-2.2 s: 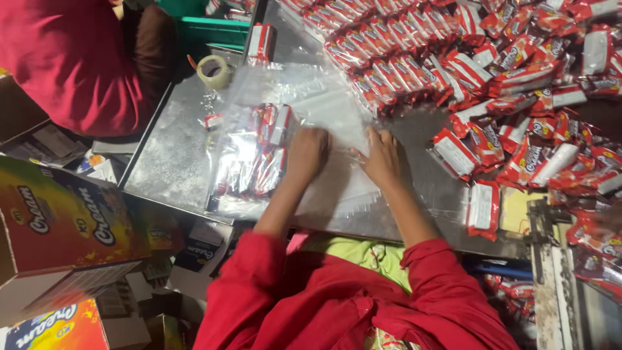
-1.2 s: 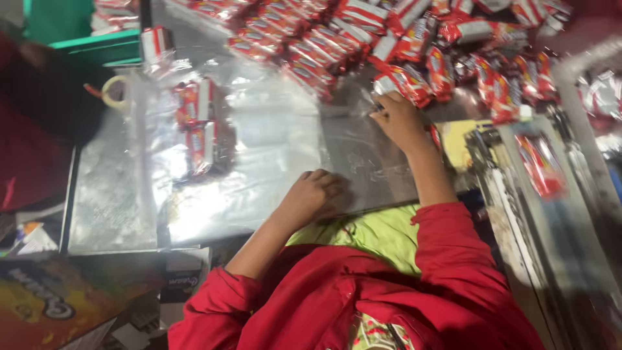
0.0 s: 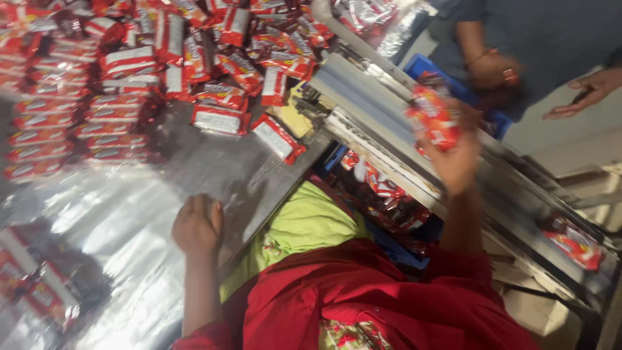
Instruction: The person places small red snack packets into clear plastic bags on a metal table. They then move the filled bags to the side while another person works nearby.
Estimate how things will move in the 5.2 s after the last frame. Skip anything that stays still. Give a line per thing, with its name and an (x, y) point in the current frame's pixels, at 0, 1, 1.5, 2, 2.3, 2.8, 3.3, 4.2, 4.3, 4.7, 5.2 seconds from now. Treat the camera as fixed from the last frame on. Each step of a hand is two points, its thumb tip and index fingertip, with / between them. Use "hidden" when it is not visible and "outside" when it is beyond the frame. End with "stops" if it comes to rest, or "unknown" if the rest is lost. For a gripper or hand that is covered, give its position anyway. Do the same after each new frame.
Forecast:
clear plastic bag: (216, 177) (227, 177) (230, 175) (226, 165) (231, 166) (222, 171) (219, 181) (220, 169) (216, 167) (214, 164) (197, 174)
bunch of red snack packets: (433, 117) (240, 176) (229, 170) (232, 157) (219, 140) (214, 148) (208, 159) (197, 139) (198, 141) (193, 144) (169, 149)
bunch of red snack packets: hidden hidden (333, 86) (306, 198) (214, 171) (196, 182) (193, 193) (187, 180) (186, 180) (185, 181) (168, 190)
bunch of red snack packets: hidden hidden hidden hidden hidden (373, 95) (357, 158) (248, 174) (248, 173) (245, 170) (223, 172)
bunch of red snack packets: hidden hidden hidden hidden hidden hidden hidden (322, 82) (381, 97) (290, 220) (265, 204)
left hand: (219, 202)/(210, 202) (205, 229)/(200, 224) (250, 212)/(236, 214) (234, 190)/(237, 195) (279, 223)/(277, 217) (247, 208)/(240, 201) (226, 203)/(230, 206) (261, 207)/(238, 202) (261, 205)/(238, 202) (230, 195)/(234, 201) (232, 211)/(229, 207)
right hand: (411, 134)/(442, 100) (254, 183)/(250, 170) (326, 103)/(331, 70) (326, 209)/(307, 178) (258, 210)/(248, 197) (368, 116)/(361, 81) (373, 192)/(366, 135) (340, 110)/(345, 75) (358, 111)/(378, 73) (309, 226)/(291, 185) (265, 212)/(261, 192)

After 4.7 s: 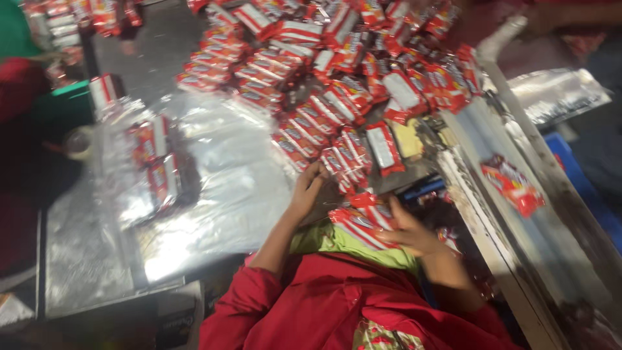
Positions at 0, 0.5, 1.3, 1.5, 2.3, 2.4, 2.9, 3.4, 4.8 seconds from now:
clear plastic bag: (326, 141) (314, 142) (315, 148) (325, 146) (254, 97) (270, 81) stops
clear plastic bag: hidden hidden hidden (269, 206) (301, 189) (312, 183) (335, 166) (330, 161) (327, 159)
bunch of red snack packets: (319, 117) (303, 112) (303, 117) (309, 117) (262, 83) (279, 67) stops
bunch of red snack packets: (295, 144) (284, 144) (283, 150) (292, 147) (250, 111) (261, 93) stops
bunch of red snack packets: (347, 158) (333, 151) (337, 153) (348, 148) hidden hidden hidden hidden hidden
bunch of red snack packets: (365, 220) (348, 195) (323, 187) (334, 184) hidden hidden hidden hidden hidden
bunch of red snack packets: hidden hidden hidden hidden hidden hidden (474, 122) (531, 155) (322, 149)
left hand: (325, 172)/(324, 179) (323, 186)/(322, 182) (307, 207)/(308, 194) (263, 219)/(260, 212) (277, 216)/(276, 197) (281, 222)/(284, 209) (314, 186)/(311, 181) (309, 193)/(314, 182) (329, 203)/(321, 192)
right hand: (382, 233)/(380, 190) (346, 202)/(349, 183) (327, 208)/(341, 172) (351, 185)/(353, 153) (266, 93)/(256, 80) (297, 128)/(289, 117) (479, 144)/(493, 113) (515, 189)/(561, 146) (477, 168)/(500, 147)

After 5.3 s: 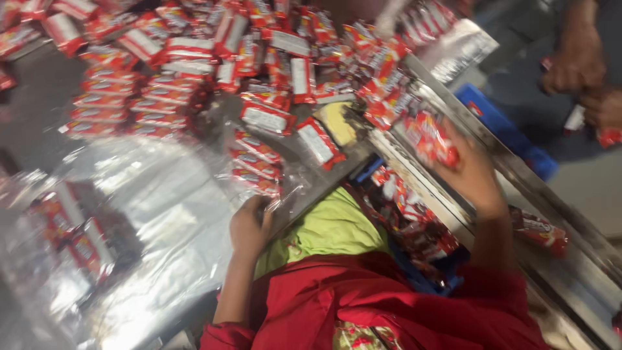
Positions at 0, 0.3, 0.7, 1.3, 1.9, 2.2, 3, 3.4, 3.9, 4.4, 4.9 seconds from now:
clear plastic bag: (264, 170) (252, 167) (242, 177) (241, 171) (243, 172) (246, 168) (229, 165) (237, 163) (245, 153) (239, 153) (233, 154)
bunch of red snack packets: (257, 163) (254, 159) (226, 156) (232, 144) (236, 142) (237, 139) (228, 139) (217, 137) (233, 125) (226, 127) (217, 128)
bunch of red snack packets: (431, 139) (284, 220) (235, 194) (206, 176) (209, 176) (210, 171) (203, 171) (201, 174) (210, 157) (204, 160) (200, 163)
bunch of red snack packets: hidden hidden hidden hidden (410, 121) (451, 128) (325, 187) (267, 165) (275, 166) (269, 162) (262, 166)
bunch of red snack packets: hidden hidden hidden hidden hidden hidden hidden hidden (408, 100) (415, 100) (285, 205)
left hand: (272, 206)/(266, 202) (238, 191)/(243, 192) (279, 223)/(277, 217) (259, 204)/(258, 196) (261, 203)/(259, 196) (263, 199)/(260, 192) (247, 189)/(249, 192) (284, 200)/(283, 195) (283, 200)/(264, 186) (278, 194)/(257, 187) (245, 196)/(244, 198)
right hand: (438, 166)/(450, 128) (310, 214)/(296, 213) (260, 202)/(265, 157) (420, 163)/(463, 142) (390, 121)/(405, 83) (427, 148)/(442, 109) (359, 206)/(338, 165) (285, 192)/(285, 157) (294, 207)/(301, 188) (415, 126)/(420, 90) (294, 226)/(283, 196)

